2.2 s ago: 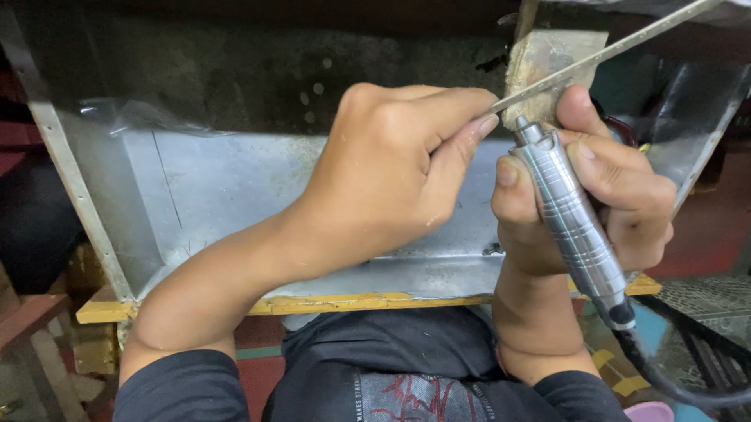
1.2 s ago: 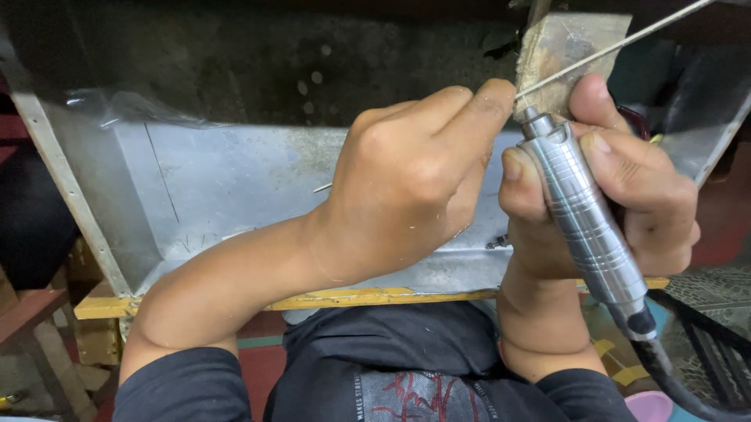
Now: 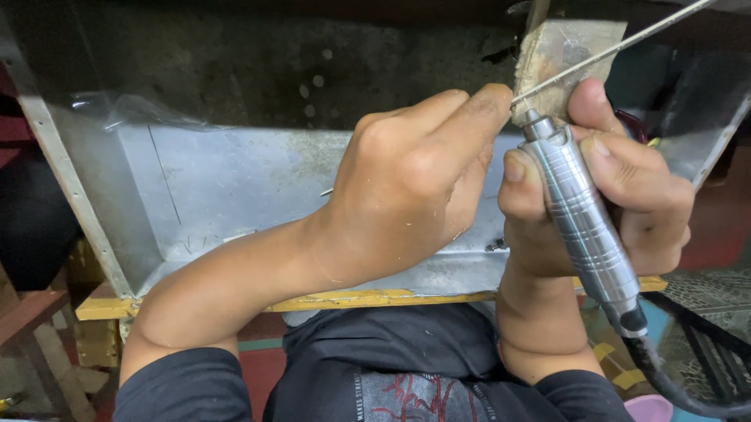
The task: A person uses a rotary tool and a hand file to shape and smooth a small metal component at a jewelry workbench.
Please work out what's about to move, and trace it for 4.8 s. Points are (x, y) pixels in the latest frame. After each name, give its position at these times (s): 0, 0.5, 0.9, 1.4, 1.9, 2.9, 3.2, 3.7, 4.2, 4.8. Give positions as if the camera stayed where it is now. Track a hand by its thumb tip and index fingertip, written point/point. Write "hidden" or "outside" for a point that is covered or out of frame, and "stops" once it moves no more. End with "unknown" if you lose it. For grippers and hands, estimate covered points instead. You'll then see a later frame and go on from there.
silver rotary tool handpiece: (584, 215) (586, 213) (589, 213) (591, 215) (687, 266) (561, 226) (556, 246) (615, 254) (583, 223) (575, 217)
long thin metal strip: (529, 93) (528, 93) (529, 94) (528, 96) (546, 108) (533, 111) (539, 108) (538, 96) (531, 86) (533, 87)
left hand: (463, 128)/(499, 116) (464, 129)/(501, 106) (470, 128)/(502, 98) (459, 128)/(503, 94) (492, 128)/(493, 146) (502, 137)/(488, 152) (502, 130)/(472, 170) (487, 129)/(475, 154) (471, 127)/(476, 143) (471, 125)/(467, 148)
right hand: (518, 163)/(599, 168) (517, 162)/(596, 171) (512, 161)/(599, 168) (526, 135)/(596, 164) (639, 201)/(688, 206) (535, 211)/(536, 174) (505, 230)/(527, 208) (560, 220)/(647, 180) (536, 192)/(604, 164) (521, 183)/(589, 172)

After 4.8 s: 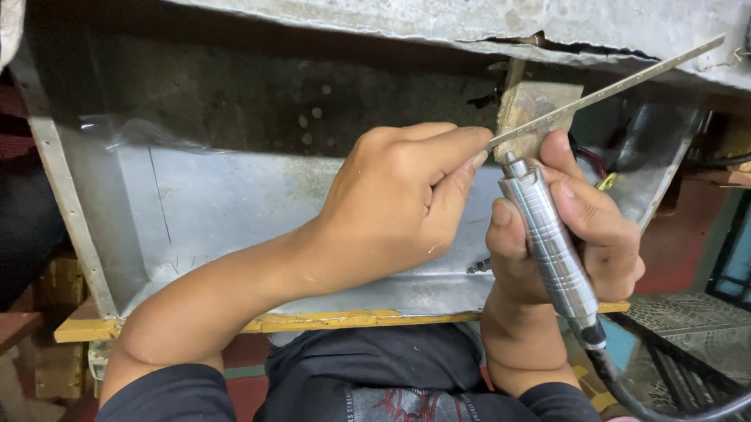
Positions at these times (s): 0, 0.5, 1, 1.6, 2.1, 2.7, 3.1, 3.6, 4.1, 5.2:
left hand: (464, 162)/(461, 181) (450, 166)/(481, 143) (450, 167)/(481, 145) (445, 164)/(480, 143) (446, 163)/(487, 137) (452, 166)/(484, 140) (449, 165)/(485, 138) (443, 163)/(485, 136) (439, 166)/(485, 135) (467, 157)/(471, 175)
right hand: (507, 212)/(562, 205) (510, 214)/(564, 205) (508, 210)/(563, 205) (510, 208)/(564, 203) (507, 201)/(563, 196) (517, 199)/(572, 199) (514, 200)/(568, 199) (512, 196)/(567, 196) (510, 198)/(568, 194) (508, 204)/(566, 202)

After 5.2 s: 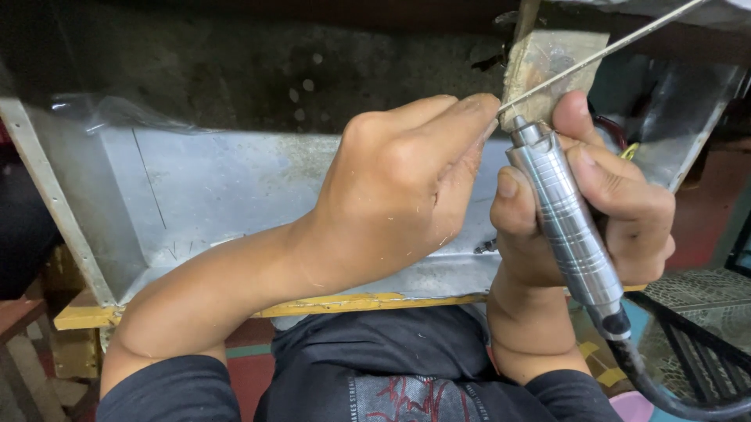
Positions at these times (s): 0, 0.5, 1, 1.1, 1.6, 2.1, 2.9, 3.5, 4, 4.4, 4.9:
left hand: (467, 128)/(471, 150) (459, 139)/(494, 116) (459, 135)/(491, 117) (459, 135)/(492, 109) (447, 137)/(491, 107) (453, 134)/(492, 110) (449, 135)/(491, 105) (474, 136)/(490, 131) (459, 132)/(487, 125) (451, 137)/(488, 116) (456, 135)/(491, 118)

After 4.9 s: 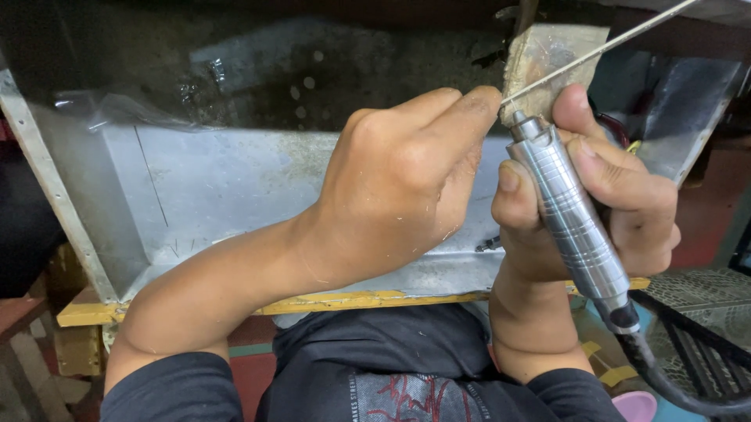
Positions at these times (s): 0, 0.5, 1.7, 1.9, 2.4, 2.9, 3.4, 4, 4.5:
left hand: (456, 129)/(491, 112) (452, 133)/(492, 102) (454, 134)/(489, 104) (452, 133)/(492, 102) (461, 139)/(492, 110) (477, 129)/(470, 148) (460, 135)/(493, 104) (459, 131)/(491, 105) (455, 138)/(489, 102)

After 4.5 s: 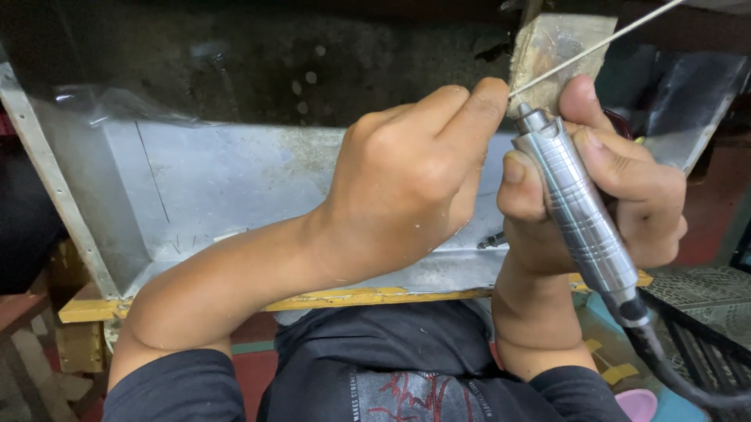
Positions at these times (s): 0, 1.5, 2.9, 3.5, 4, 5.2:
left hand: (460, 132)/(495, 96) (451, 127)/(495, 92) (483, 112)/(463, 148) (470, 123)/(485, 125) (461, 125)/(494, 105) (467, 122)/(490, 113)

